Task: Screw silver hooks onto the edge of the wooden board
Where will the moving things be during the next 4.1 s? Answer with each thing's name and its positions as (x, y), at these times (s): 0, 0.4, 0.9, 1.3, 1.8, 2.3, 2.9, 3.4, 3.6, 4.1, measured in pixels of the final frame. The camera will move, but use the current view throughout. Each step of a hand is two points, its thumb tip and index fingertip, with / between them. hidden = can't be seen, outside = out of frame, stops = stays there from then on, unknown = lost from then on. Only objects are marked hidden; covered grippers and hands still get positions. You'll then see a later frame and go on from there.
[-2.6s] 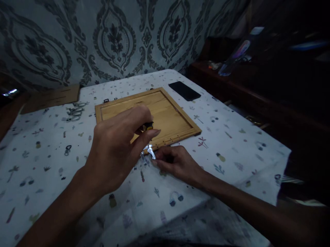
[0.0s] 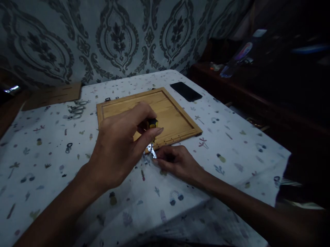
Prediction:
yellow and black screwdriver: (152, 128) (151, 127) (150, 127) (150, 127) (152, 128) (155, 129) (153, 128) (152, 128) (146, 124) (147, 125)
left hand: (160, 128)/(158, 123) (158, 127)/(156, 123) (157, 127)/(156, 124) (155, 127)/(154, 124) (153, 128)/(161, 122) (157, 127)/(163, 127) (159, 128)/(164, 128) (158, 127)/(161, 124) (154, 118)/(152, 117) (155, 122)/(154, 120)

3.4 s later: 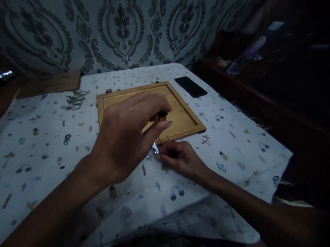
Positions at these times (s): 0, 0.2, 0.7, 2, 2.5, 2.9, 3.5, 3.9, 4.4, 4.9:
yellow and black screwdriver: (160, 120) (154, 115) (155, 116) (159, 120) (161, 120) (162, 121) (160, 122) (140, 108) (153, 117) (154, 118)
left hand: (166, 119)/(171, 116) (164, 108)/(163, 106) (163, 114)/(163, 111) (166, 118)/(165, 116) (165, 120)/(169, 120) (164, 121)/(168, 124) (168, 124)/(168, 127) (152, 88)/(149, 92) (162, 111)/(163, 111) (161, 115)/(161, 113)

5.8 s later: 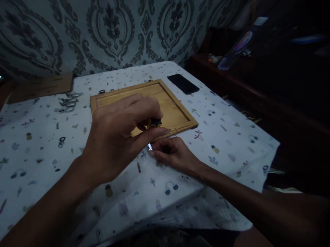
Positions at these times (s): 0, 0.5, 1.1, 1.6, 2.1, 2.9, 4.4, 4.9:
yellow and black screwdriver: (154, 126) (147, 119) (145, 118) (145, 118) (148, 120) (151, 118) (147, 120) (143, 115)
left hand: (166, 127)/(159, 126) (159, 119)/(153, 120) (155, 116)/(149, 114) (155, 116)/(150, 114) (156, 118)/(158, 119) (156, 118)/(164, 109) (151, 117)/(160, 112) (147, 112)/(153, 105)

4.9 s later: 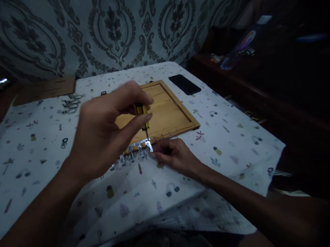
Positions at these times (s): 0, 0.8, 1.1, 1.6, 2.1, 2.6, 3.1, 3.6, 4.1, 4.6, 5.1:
yellow and black screwdriver: (143, 118) (137, 120) (138, 120) (137, 118) (137, 118) (138, 117) (141, 121) stops
left hand: (147, 115)/(153, 108) (143, 117)/(151, 107) (145, 118)/(154, 111) (145, 118)/(151, 111) (146, 118)/(150, 111) (147, 117)/(150, 111) (149, 122)/(150, 115) (139, 119)/(146, 116) (146, 114)/(149, 110) (141, 119)/(146, 109) (140, 117)/(148, 109)
right hand: (150, 154)/(156, 157) (151, 151)/(155, 153) (146, 166)/(146, 165) (145, 164)/(140, 162) stops

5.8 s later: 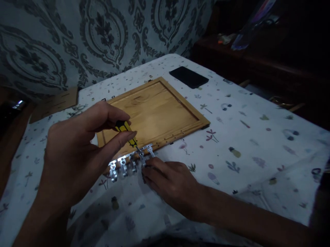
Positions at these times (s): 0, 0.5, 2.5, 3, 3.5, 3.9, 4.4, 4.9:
left hand: (130, 130)/(132, 118) (132, 133)/(129, 123) (130, 131)/(134, 130) (130, 130)/(133, 127) (131, 130)/(132, 128) (132, 130)/(131, 127) (131, 131)/(133, 125) (126, 133)/(128, 121)

